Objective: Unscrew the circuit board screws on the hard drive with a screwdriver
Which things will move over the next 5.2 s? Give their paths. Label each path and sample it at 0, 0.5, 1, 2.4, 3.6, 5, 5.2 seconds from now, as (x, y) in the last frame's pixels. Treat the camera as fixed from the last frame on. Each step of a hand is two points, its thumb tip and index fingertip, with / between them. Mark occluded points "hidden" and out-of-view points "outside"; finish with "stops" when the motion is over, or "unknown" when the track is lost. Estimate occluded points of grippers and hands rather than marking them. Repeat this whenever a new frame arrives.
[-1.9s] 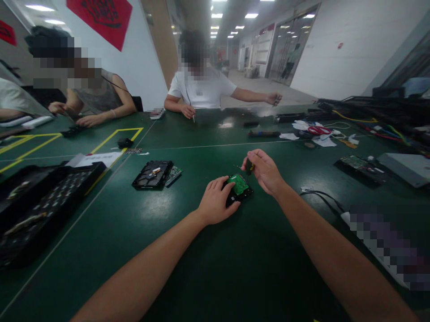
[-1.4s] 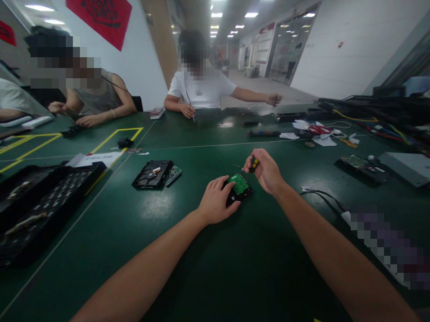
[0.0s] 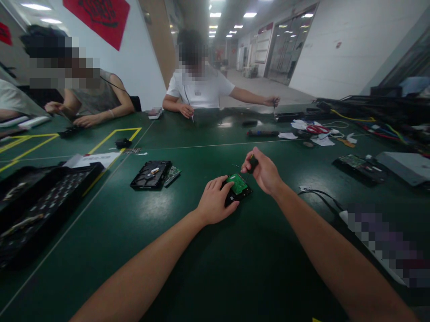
right hand: (258, 145)/(249, 158) (253, 148)/(245, 157) (256, 145)/(247, 158) (254, 148)/(250, 161) (254, 148)/(248, 158) (248, 151)/(245, 157) (248, 150)/(248, 157)

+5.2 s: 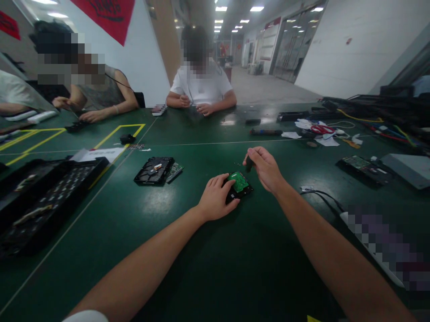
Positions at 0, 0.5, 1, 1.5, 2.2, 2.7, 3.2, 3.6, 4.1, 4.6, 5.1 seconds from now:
right hand: (250, 149)/(249, 156) (261, 145)/(251, 156) (259, 144)/(246, 157) (256, 146)/(253, 153) (254, 148)/(251, 154) (247, 154)/(250, 155) (259, 146)/(252, 155) (256, 147)/(252, 154) (264, 144)/(251, 156) (248, 153)/(252, 156) (261, 145)/(252, 153)

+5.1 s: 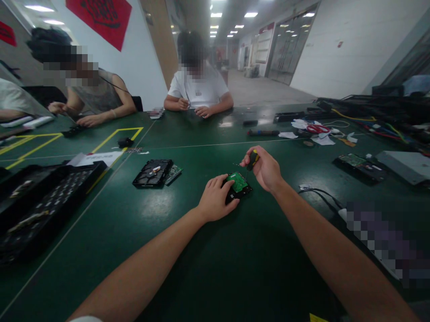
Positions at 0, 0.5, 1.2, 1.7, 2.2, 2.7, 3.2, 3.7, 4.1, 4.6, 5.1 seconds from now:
right hand: (257, 144)/(249, 153) (247, 151)/(250, 154) (258, 144)/(250, 154) (249, 150)/(245, 156) (253, 149)/(247, 154) (250, 151)/(248, 155) (253, 149)/(253, 153) stops

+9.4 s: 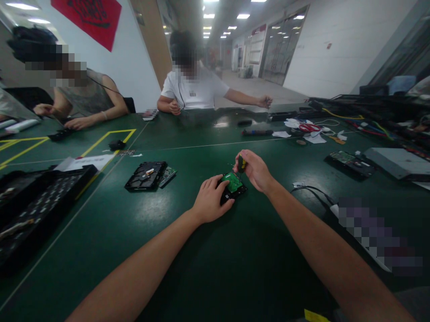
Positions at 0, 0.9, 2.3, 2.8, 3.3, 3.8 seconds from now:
right hand: (243, 150)/(238, 158) (242, 149)/(243, 157) (256, 141)/(243, 157) (244, 148)/(241, 156) (248, 146)/(243, 152) (250, 144)/(246, 152)

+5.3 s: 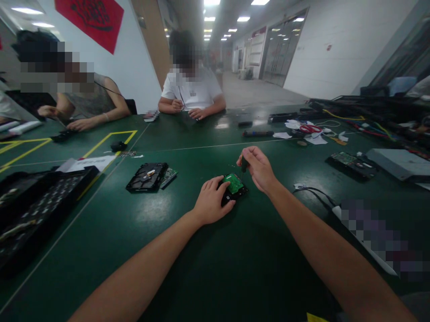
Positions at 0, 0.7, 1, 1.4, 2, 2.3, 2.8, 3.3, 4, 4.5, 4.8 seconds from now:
right hand: (244, 149)/(244, 154) (247, 149)/(243, 159) (246, 150)/(246, 156) (257, 144)/(247, 159) (250, 146)/(242, 156) (248, 148)/(246, 155) (248, 147)/(243, 158) (246, 152)/(248, 156) (244, 153)/(243, 158) (243, 153)/(244, 155) (247, 151)/(244, 156)

